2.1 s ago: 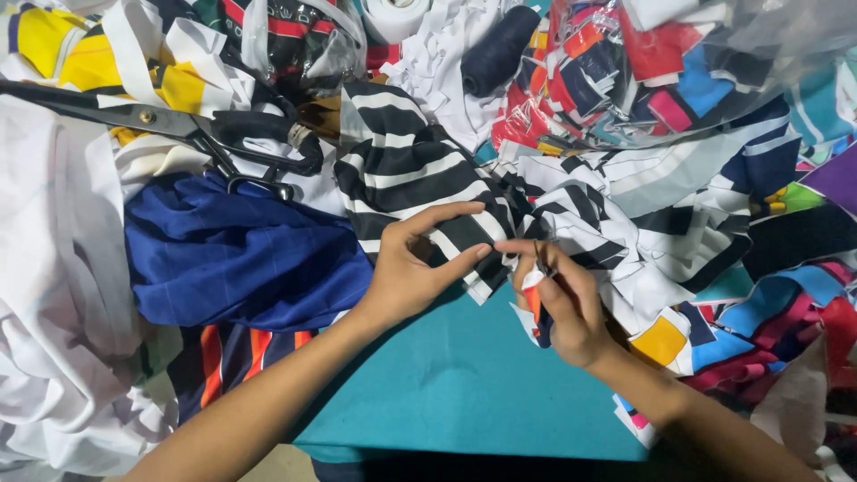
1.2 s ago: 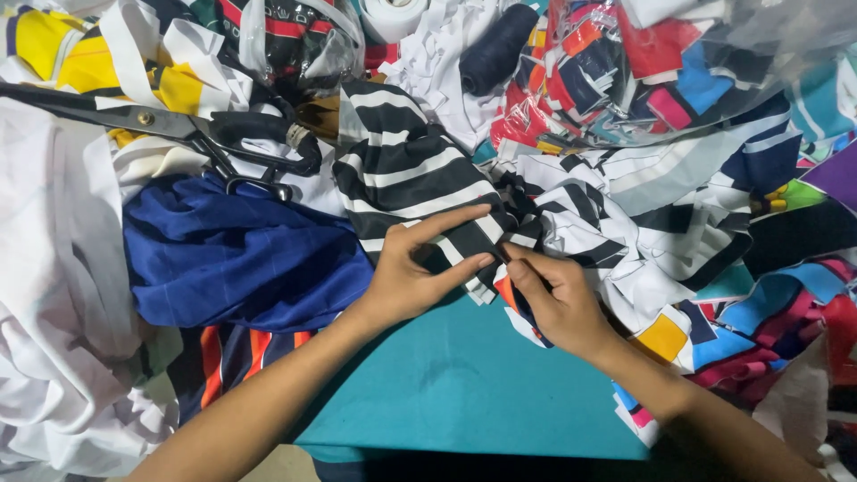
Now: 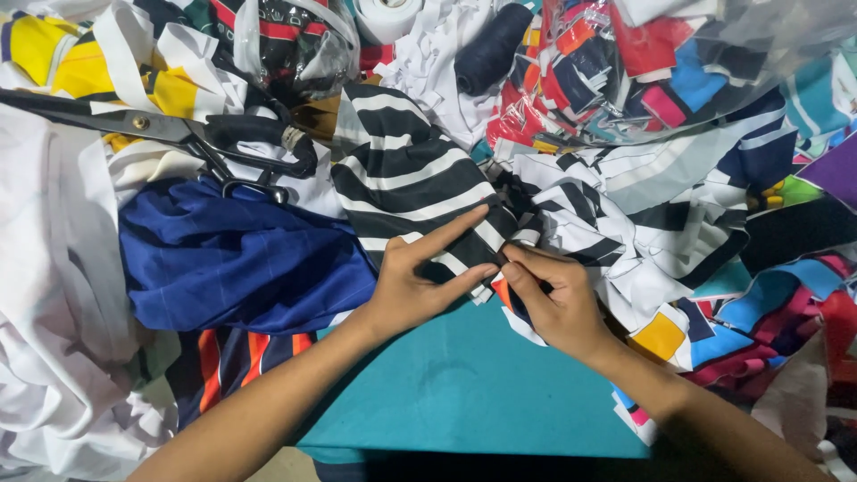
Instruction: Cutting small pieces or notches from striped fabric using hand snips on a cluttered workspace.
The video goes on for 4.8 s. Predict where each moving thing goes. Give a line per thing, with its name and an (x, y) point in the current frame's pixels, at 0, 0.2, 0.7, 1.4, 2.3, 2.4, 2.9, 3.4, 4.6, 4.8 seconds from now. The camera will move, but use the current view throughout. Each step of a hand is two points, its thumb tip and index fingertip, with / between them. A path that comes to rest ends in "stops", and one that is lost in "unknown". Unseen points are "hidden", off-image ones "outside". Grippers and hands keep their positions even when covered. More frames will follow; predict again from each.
hand snips with orange cloth-wrapped handle: (509, 287) (508, 286) (511, 288) (514, 288) (516, 291) (516, 291) (517, 290) (514, 284) (537, 297) (536, 286)
left hand: (494, 274)/(492, 220) (495, 276)/(493, 219) (496, 279)/(493, 220) (497, 282)/(496, 222) (500, 285)/(502, 225) (500, 286)/(502, 226) (502, 293)/(505, 228) (490, 254)/(489, 190) (478, 243)/(470, 189) (486, 253)/(479, 192)
right hand: (509, 259)/(492, 251) (510, 260)/(492, 250) (514, 266)/(496, 259) (516, 265)/(498, 277) (512, 258)/(513, 298) (512, 259)/(515, 296) (512, 257)/(517, 298) (516, 252)/(498, 278) (535, 309)/(513, 273) (547, 281)/(512, 263)

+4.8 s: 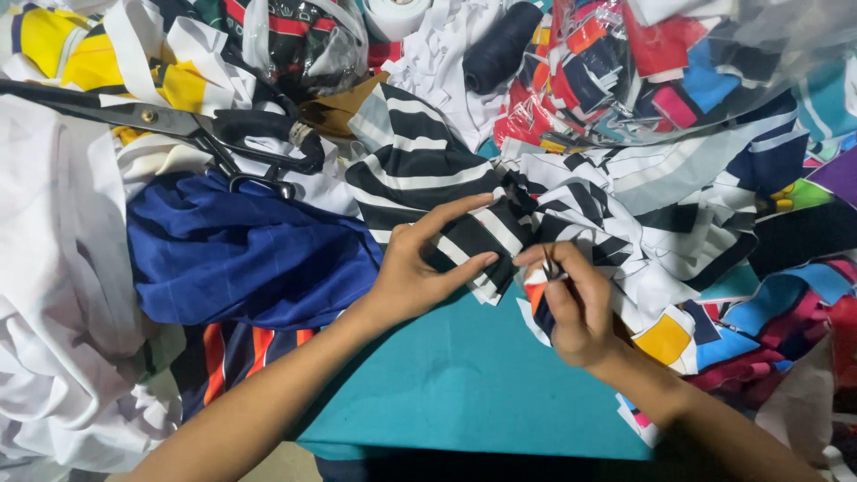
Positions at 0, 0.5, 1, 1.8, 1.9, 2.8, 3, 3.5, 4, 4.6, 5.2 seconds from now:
hand snips with orange cloth-wrapped handle: (544, 287) (520, 282) (518, 285) stops
left hand: (494, 252)/(489, 192) (487, 252)/(471, 181) (493, 262)/(481, 184) (502, 274)/(491, 196) (503, 275)/(492, 198) (503, 278)/(495, 200) (502, 279)/(494, 200) (505, 281)/(498, 202) (506, 282)/(499, 204) stops
right hand: (555, 282)/(519, 264) (531, 256)/(504, 270) (527, 255)/(525, 302) (520, 262)/(508, 280) (519, 262)/(505, 281) (520, 266)/(509, 281) (520, 266)/(509, 280) (522, 264)/(509, 284) (520, 261)/(513, 290) stops

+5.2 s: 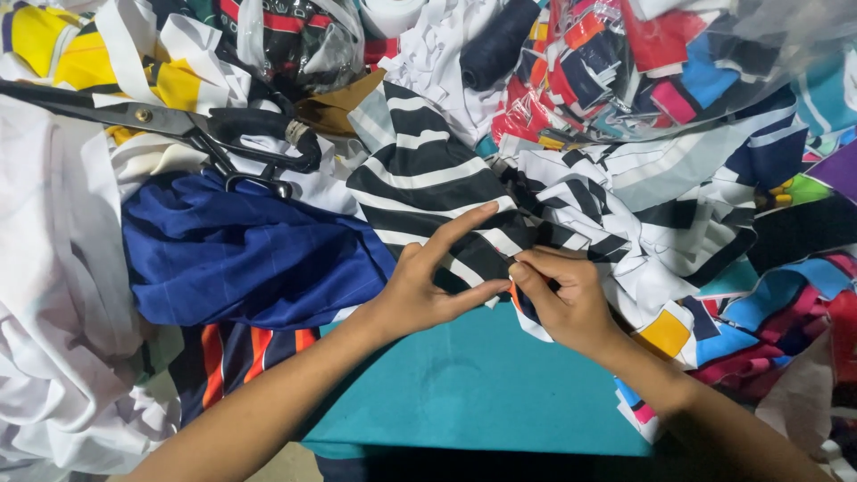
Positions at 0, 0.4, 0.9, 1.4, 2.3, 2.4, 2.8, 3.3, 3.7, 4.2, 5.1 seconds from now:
hand snips with orange cloth-wrapped handle: (518, 288) (518, 288) (517, 288) (525, 278) (547, 281) (540, 284) (518, 275) (513, 284) stops
left hand: (506, 285)/(500, 207) (505, 286)/(499, 208) (503, 289)/(502, 212) (472, 237)/(463, 170) (478, 239)/(461, 181) (480, 240)/(465, 182) (484, 250)/(471, 184) (493, 261)/(482, 190) (492, 262)/(480, 190) (493, 262)/(478, 190) (498, 271)/(481, 195)
right hand: (516, 257)/(514, 293) (515, 258)/(513, 293) (516, 259)/(517, 296) (513, 261)/(506, 258) (556, 276)/(522, 250) (550, 283)/(516, 244) (522, 261)/(499, 247) (519, 253)/(503, 284) (516, 255)/(500, 277) stops

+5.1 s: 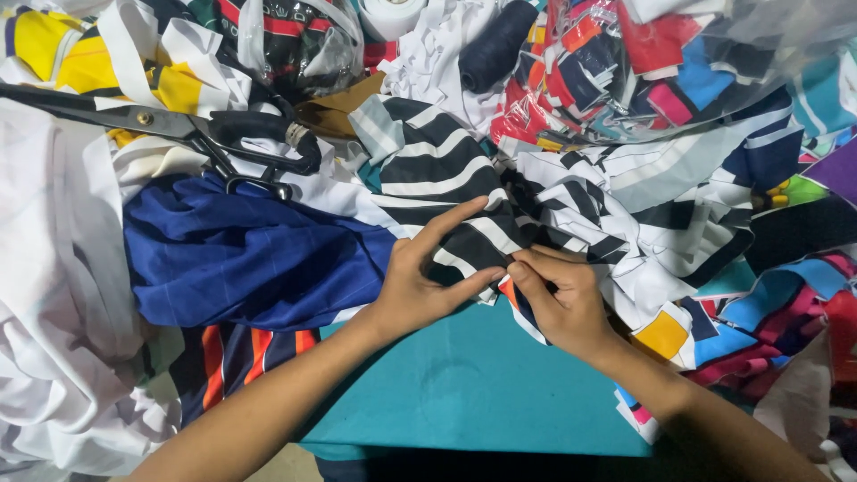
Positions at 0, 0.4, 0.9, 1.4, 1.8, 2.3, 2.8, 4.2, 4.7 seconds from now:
hand snips with orange cloth-wrapped handle: (513, 287) (513, 288) (514, 288) (515, 291) (517, 291) (517, 292) (523, 281) (531, 273) (516, 283)
left hand: (497, 271)/(480, 196) (497, 271)/(485, 199) (493, 265)/(480, 193) (487, 260)/(475, 190) (482, 255)/(471, 187) (475, 247)/(467, 184) (471, 234)/(461, 172) (483, 250)/(450, 169) (481, 246)/(450, 166)
right hand: (519, 259)/(500, 273) (518, 262)/(499, 260) (519, 260)/(501, 276) (518, 263)/(505, 286) (520, 264)/(502, 279) (517, 264)/(514, 296) (506, 268)/(500, 274) (529, 252)/(506, 230) (515, 245)/(505, 295)

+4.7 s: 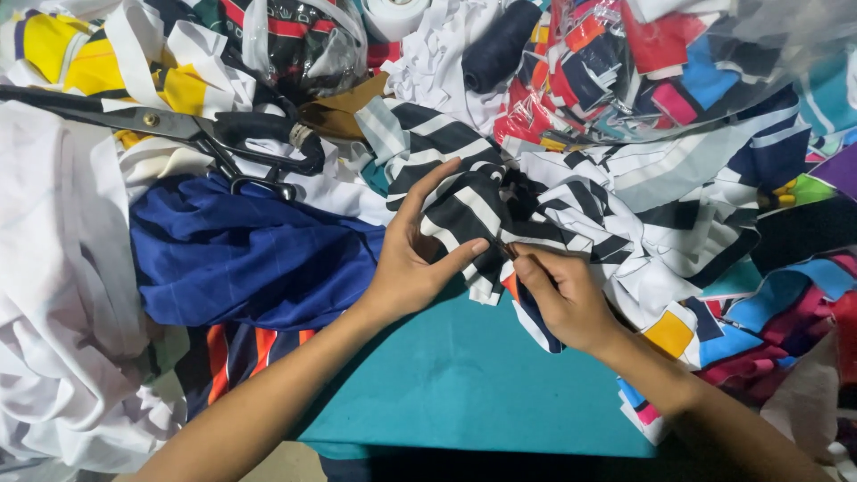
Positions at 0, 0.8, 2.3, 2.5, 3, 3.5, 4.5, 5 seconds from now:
left hand: (483, 242)/(453, 163) (492, 253)/(457, 167) (495, 260)/(448, 172) (493, 258)/(446, 172) (494, 264)/(447, 174) (498, 269)/(449, 180) (497, 274)/(457, 175) (500, 279)/(465, 180)
right hand: (518, 242)/(508, 291) (518, 250)/(528, 301) (510, 254)/(497, 272) (511, 250)/(495, 273) (512, 258)/(503, 283) (512, 259)/(510, 294) (514, 260)/(521, 304) (515, 260)/(522, 305)

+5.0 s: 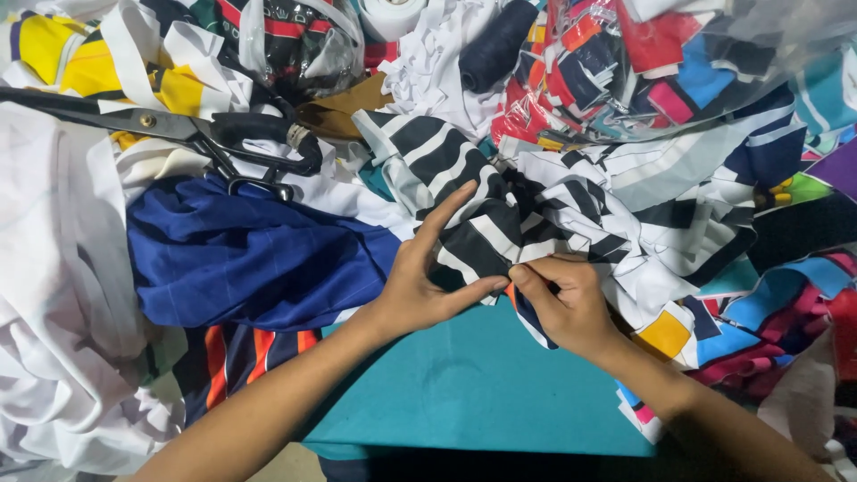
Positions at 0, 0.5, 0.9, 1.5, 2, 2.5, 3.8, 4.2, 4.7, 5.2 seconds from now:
hand snips with orange cloth-wrapped handle: (516, 289) (517, 290) (518, 291) (519, 292) (518, 291) (518, 290) (552, 269) (539, 274) (523, 273) (516, 279)
left hand: (499, 279)/(463, 181) (497, 282)/(469, 183) (502, 287)/(480, 189) (504, 292)/(491, 198) (506, 295)/(498, 206) (510, 299)/(508, 211) (471, 233)/(429, 151) (473, 239)/(433, 153) (480, 240)/(471, 186) (487, 258)/(472, 187)
right hand: (514, 260)/(520, 305) (513, 264)/(521, 302) (513, 262)/(525, 305) (513, 262)/(525, 304) (513, 260)/(513, 301) (515, 261)/(514, 303) (521, 262)/(524, 274) (530, 264)/(509, 268) (520, 257)/(498, 251) (525, 257)/(507, 297)

